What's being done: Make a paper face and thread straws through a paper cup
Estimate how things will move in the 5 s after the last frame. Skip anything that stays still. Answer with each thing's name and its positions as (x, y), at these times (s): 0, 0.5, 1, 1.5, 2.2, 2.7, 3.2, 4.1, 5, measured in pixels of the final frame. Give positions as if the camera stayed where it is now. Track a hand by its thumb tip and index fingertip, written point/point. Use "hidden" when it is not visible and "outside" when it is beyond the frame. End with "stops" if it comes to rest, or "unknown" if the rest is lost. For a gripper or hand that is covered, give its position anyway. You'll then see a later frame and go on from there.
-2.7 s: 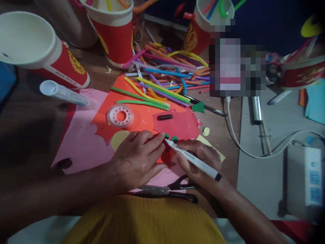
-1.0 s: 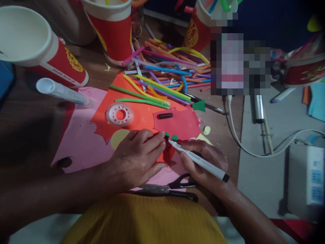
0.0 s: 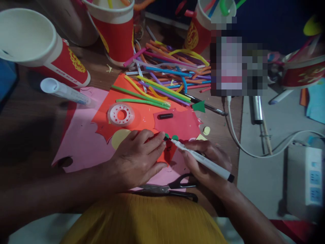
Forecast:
white marker with black end: (203, 160) (199, 160) (198, 161) (230, 152) (196, 147) (196, 146) (197, 147) (212, 154) (207, 153)
left hand: (165, 161)/(164, 145) (164, 159)/(164, 144) (164, 158)/(165, 144) (164, 160)/(166, 143) (161, 152)/(165, 135) (159, 147)/(161, 134) (170, 162)/(173, 147) (169, 158)/(172, 142) (169, 158)/(172, 142)
right hand: (184, 154)/(185, 150) (181, 154)/(182, 149) (179, 154)/(180, 150) (209, 148)/(208, 135) (193, 157)/(183, 140) (195, 157)/(182, 140) (194, 156)/(183, 140) (195, 148)/(196, 146) (191, 148)/(191, 148)

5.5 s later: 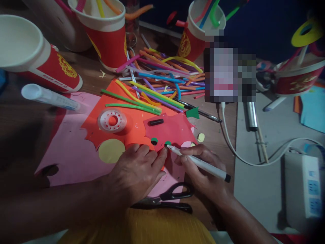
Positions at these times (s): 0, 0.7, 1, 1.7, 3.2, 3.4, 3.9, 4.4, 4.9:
white marker with black end: (199, 163) (199, 163) (200, 163) (202, 165) (206, 166) stops
right hand: (182, 157)/(181, 157) (183, 158)/(182, 156) (183, 158)/(182, 156) (186, 158)/(185, 158) stops

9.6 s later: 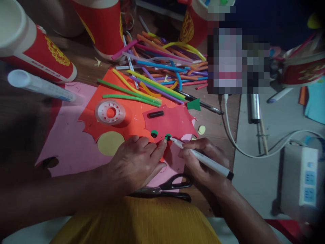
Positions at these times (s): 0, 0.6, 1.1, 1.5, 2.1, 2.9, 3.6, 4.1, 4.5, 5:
left hand: (163, 160)/(165, 141) (164, 160)/(164, 141) (163, 160)/(164, 141) (164, 160)/(164, 141) (164, 160)/(164, 141) (163, 160)/(164, 142) (153, 147)/(161, 140) (148, 147)/(163, 140) (147, 147)/(161, 142) (156, 145)/(161, 142)

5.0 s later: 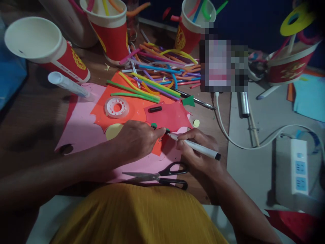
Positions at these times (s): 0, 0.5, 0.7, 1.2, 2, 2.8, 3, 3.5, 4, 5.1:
white marker with black end: (194, 146) (194, 146) (192, 145) (191, 145) (192, 146) (191, 146) (191, 147) (192, 146) (194, 146) (199, 142)
left hand: (155, 135)/(160, 133) (153, 133)/(161, 131) (153, 131)/(161, 130) (154, 125)/(158, 126) (168, 125)/(162, 124) stops
right hand: (180, 142)/(179, 143) (181, 142)/(178, 142) (179, 142)/(177, 142) (180, 142)/(178, 144) (181, 144)/(178, 144) (179, 143)/(177, 144) (180, 143)/(177, 144) (181, 143)/(178, 144) (181, 143)/(178, 144) (186, 138)/(186, 142)

